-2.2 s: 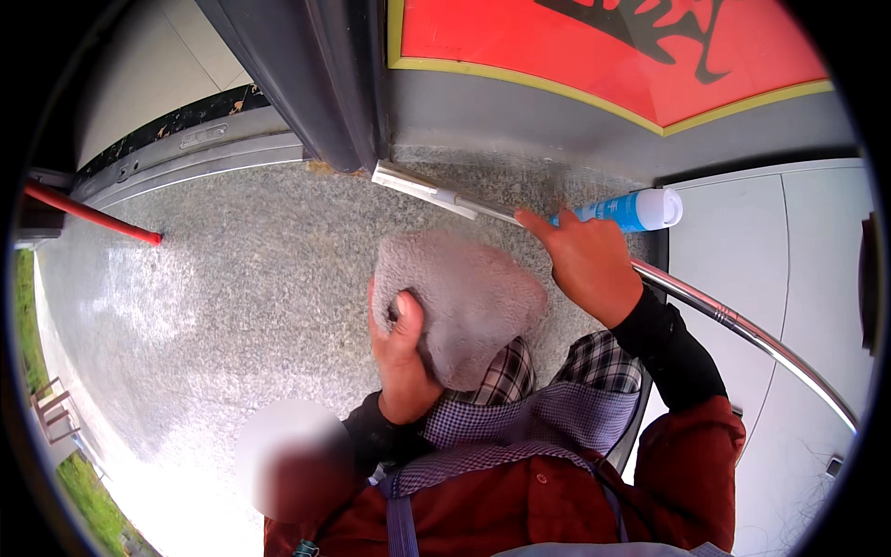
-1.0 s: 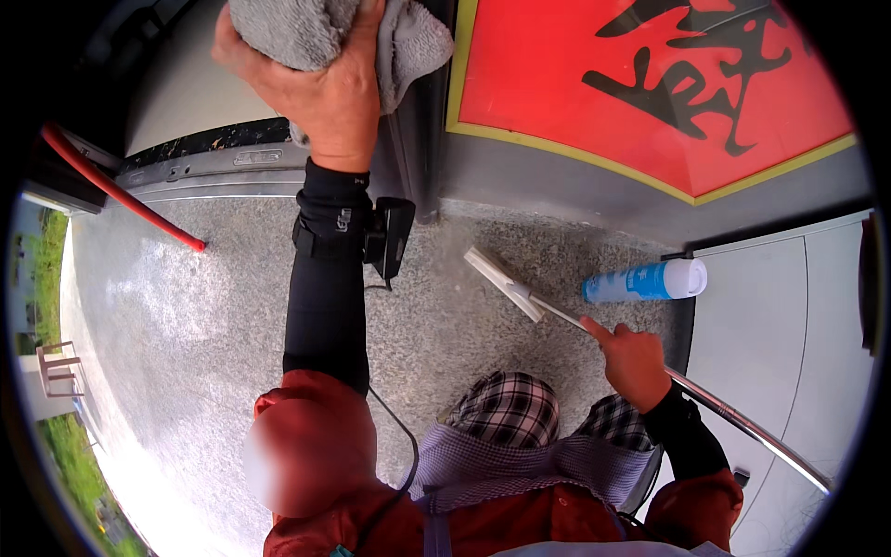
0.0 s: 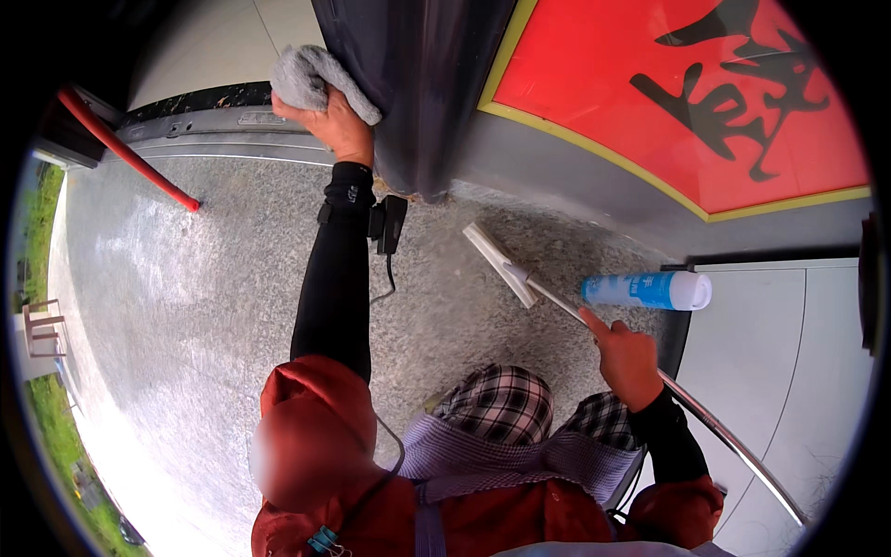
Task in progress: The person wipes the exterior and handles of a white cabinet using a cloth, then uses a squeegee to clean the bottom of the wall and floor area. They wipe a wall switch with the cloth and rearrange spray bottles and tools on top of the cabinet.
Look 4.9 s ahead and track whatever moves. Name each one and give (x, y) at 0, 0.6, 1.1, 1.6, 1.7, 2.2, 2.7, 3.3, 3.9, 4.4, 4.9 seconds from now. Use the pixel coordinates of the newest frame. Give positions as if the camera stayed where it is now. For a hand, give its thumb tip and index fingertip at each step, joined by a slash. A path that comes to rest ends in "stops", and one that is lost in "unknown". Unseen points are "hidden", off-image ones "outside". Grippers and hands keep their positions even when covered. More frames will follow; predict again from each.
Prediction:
gray cloth: (315, 78) (459, 14) (457, 163) (472, 95) (458, 148) (578, 153) (454, 126) outside outside hidden (439, 138)
long-handled squeegee: (668, 382) (665, 387) (653, 391) (647, 388) (648, 386) (662, 401) (681, 374) (679, 347) (675, 333) (697, 324) (732, 318)
left hand: (329, 77)/(278, 86) (474, 23)/outside (454, 165)/(431, 138) (468, 95)/(428, 69) (452, 148)/(427, 123) (550, 154)/(574, 122) (452, 127)/(414, 88) outside outside unknown
right hand: (606, 345)/(584, 310) (601, 345)/(579, 309) (596, 353)/(578, 317) (590, 349)/(577, 312) (586, 348)/(573, 312) (600, 355)/(585, 324) (621, 340)/(606, 313) (604, 320)/(599, 301) (594, 315)/(594, 308) (612, 304)/(615, 302) (633, 311)/(636, 315)

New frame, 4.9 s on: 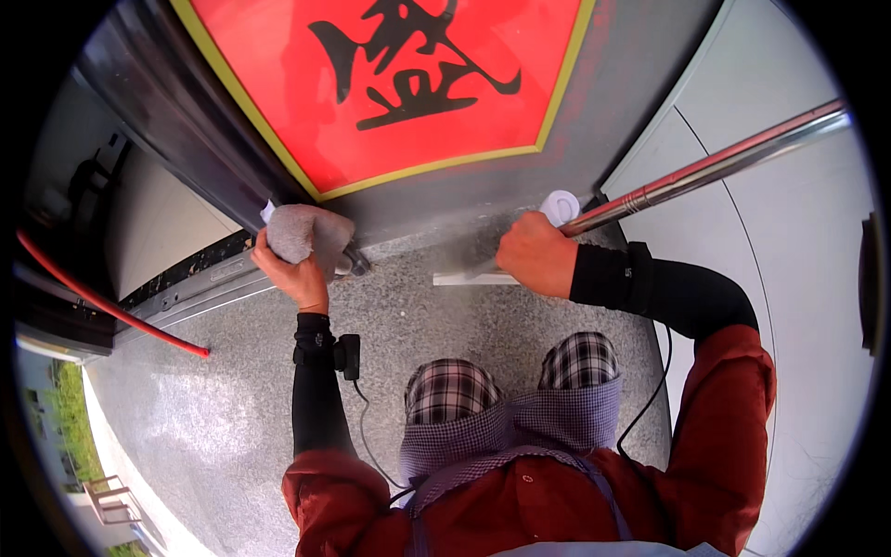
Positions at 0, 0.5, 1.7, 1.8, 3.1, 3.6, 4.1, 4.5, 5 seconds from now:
gray cloth: (306, 235) (386, 280) (483, 286) (482, 288) (486, 267) (522, 198) (555, 206) (750, 77) hidden
long-handled squeegee: (620, 207) (710, 254) hidden hidden hidden hidden hidden hidden hidden
light blue spray can with white cap: (560, 210) (560, 210) (560, 210) (560, 210) (545, 230) (557, 217) (695, 216) hidden hidden
left hand: (304, 234)/(267, 228) (374, 274)/(337, 253) (483, 312)/(477, 261) (483, 313)/(477, 261) (483, 282)/(465, 230) (532, 177)/(510, 150) (590, 254)/(583, 252) (809, 161)/(773, 150) unknown
right hand: (524, 266)/(528, 267) (640, 292)/(639, 293) (613, 160)/(620, 154) (613, 160)/(620, 154) (527, 265)/(551, 202) (517, 259)/(530, 207) (621, 314)/(603, 217) unknown

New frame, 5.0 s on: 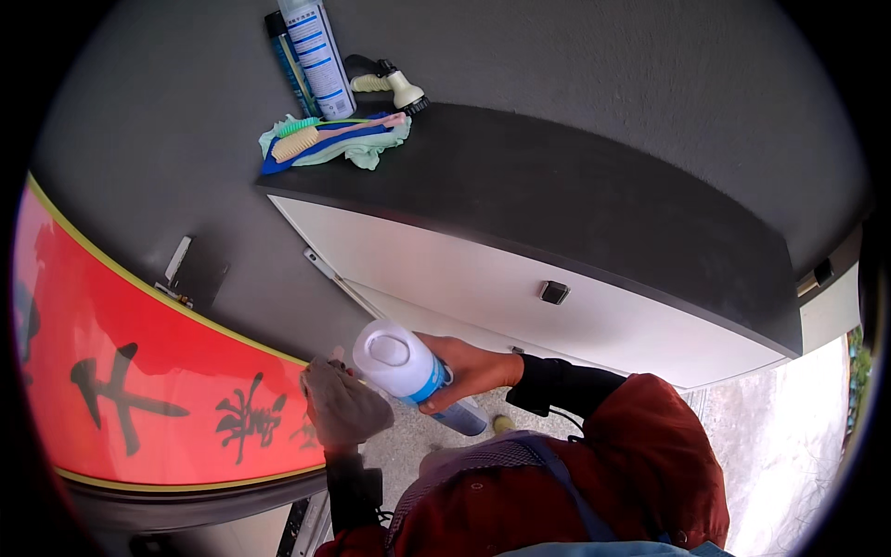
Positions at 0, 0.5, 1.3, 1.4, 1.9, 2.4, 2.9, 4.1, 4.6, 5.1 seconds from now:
gray cloth: (344, 404) (358, 370) (349, 357) (344, 351) (324, 297) (330, 323) (335, 333) (318, 380) (298, 411) (307, 424)
light blue spray can with white cap: (420, 377) (244, 73) (335, 50) (338, 49) (351, 37) (345, 48) (355, 43) (342, 70) stops
left hand: (353, 377)/(341, 374) (313, 350)/(340, 346) (321, 334)/(344, 328) (316, 325)/(341, 316) (297, 267)/(323, 252) (299, 287)/(326, 272) (299, 301)/(328, 288) (286, 352)/(312, 334) (271, 386)/(292, 378) (281, 399)/(297, 401)
right hand: (425, 417)/(385, 352) outside outside outside outside (296, 6)/outside (321, 22)/outside (340, 56)/(380, 1) (301, 209)/(291, 185) (333, 159)/(318, 136)

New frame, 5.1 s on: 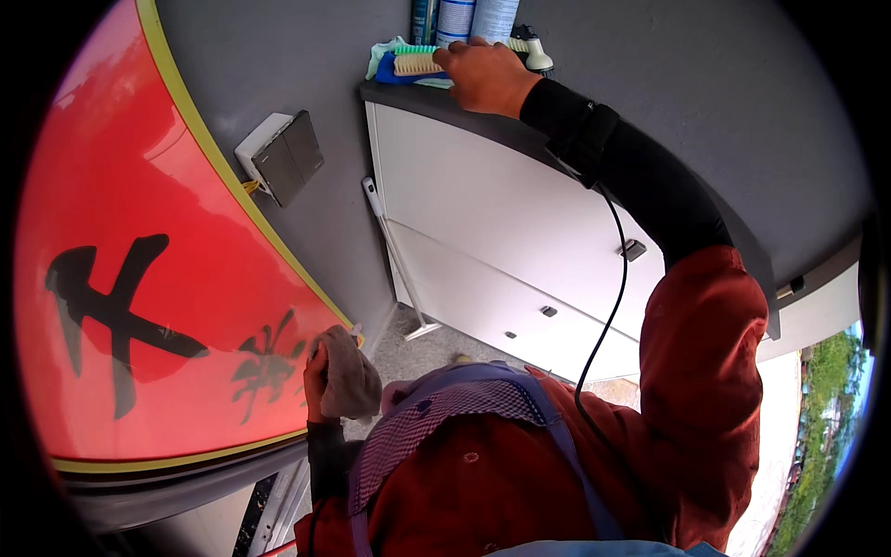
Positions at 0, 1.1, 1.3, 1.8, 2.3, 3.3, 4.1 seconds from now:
gray cloth: (348, 373) (359, 229) (362, 150) (308, 91) (276, 110) (292, 101) (340, 123)
left hand: (319, 343)/(337, 345) (314, 241)/(307, 193) (300, 206)/(252, 186) (287, 186)/(254, 194) (294, 189)/(261, 196) (294, 180)/(262, 191) (262, 167)/(257, 200)
right hand: (457, 90)/(445, 65) (353, 244)/(370, 166) (346, 171)/(369, 100) (314, 106)/(283, 88) (300, 108)/(272, 118) (316, 111)/(281, 111) (345, 157)/(316, 120)

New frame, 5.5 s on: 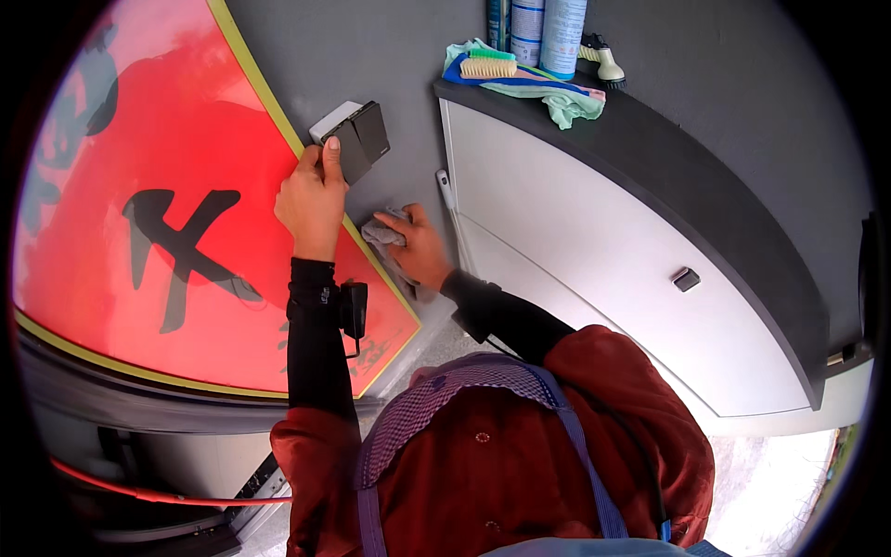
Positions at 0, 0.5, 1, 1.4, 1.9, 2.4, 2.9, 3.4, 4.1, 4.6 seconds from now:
gray cloth: (386, 234) (372, 185) (367, 183) (399, 201) (407, 149) (389, 135) (376, 169) (316, 229) (386, 377) (405, 392)
long-handled squeegee: (455, 234) (455, 234) (455, 234) (455, 234) (455, 234) (455, 234) (455, 234) (455, 234) (454, 253) (447, 250)
left hand: (334, 141)/(330, 168) (325, 142)/(326, 169) (328, 144)/(325, 171) (348, 126)/(308, 129) (294, 194)/(279, 194) (344, 186)/(340, 155) (314, 245)/(308, 222) (301, 310)/(293, 290) (371, 377)/(379, 363) (399, 393)/(397, 378)
right hand: (395, 240)/(381, 208) (376, 214)/(360, 177) (374, 213)/(355, 181) (404, 221)/(390, 192) (410, 171)/(399, 126) (395, 158)/(369, 121) (387, 190)/(351, 151) (330, 259)/(300, 229) (451, 273)/(456, 265) (440, 257)/(452, 255)

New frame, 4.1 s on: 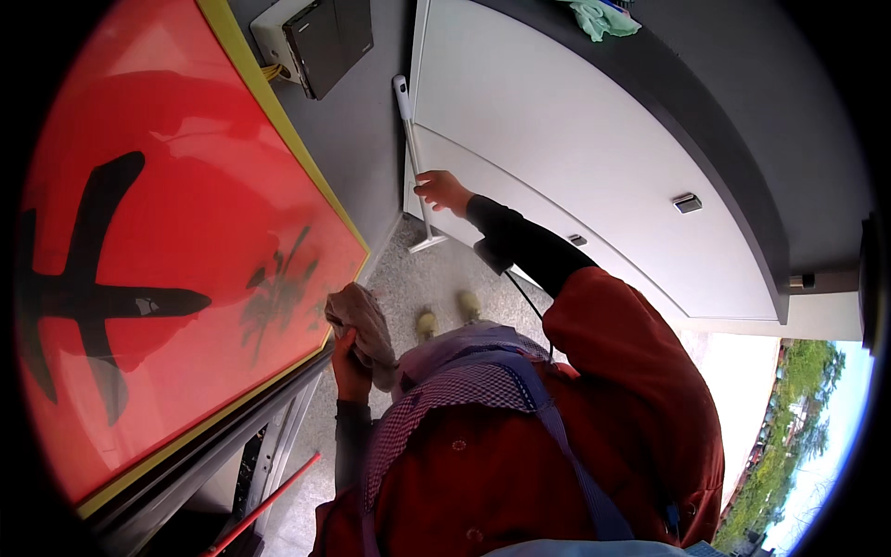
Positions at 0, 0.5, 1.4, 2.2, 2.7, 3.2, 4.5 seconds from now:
gray cloth: (362, 327) (384, 338) (513, 329) (764, 177) (781, 268) (761, 203) (780, 330)
long-handled squeegee: (416, 170) (402, 165) (732, 366) (780, 433) (781, 400) (775, 395) (796, 367)
left hand: (348, 333)/(348, 312) (381, 342)/(369, 322) (516, 324)/(519, 313) (778, 193)/(775, 148) (779, 270)/(790, 244) (771, 205)/(776, 178) (775, 334)/(789, 320)
right hand: (410, 192)/(411, 181) (389, 174)/(402, 171) (719, 355)/(701, 367) unknown

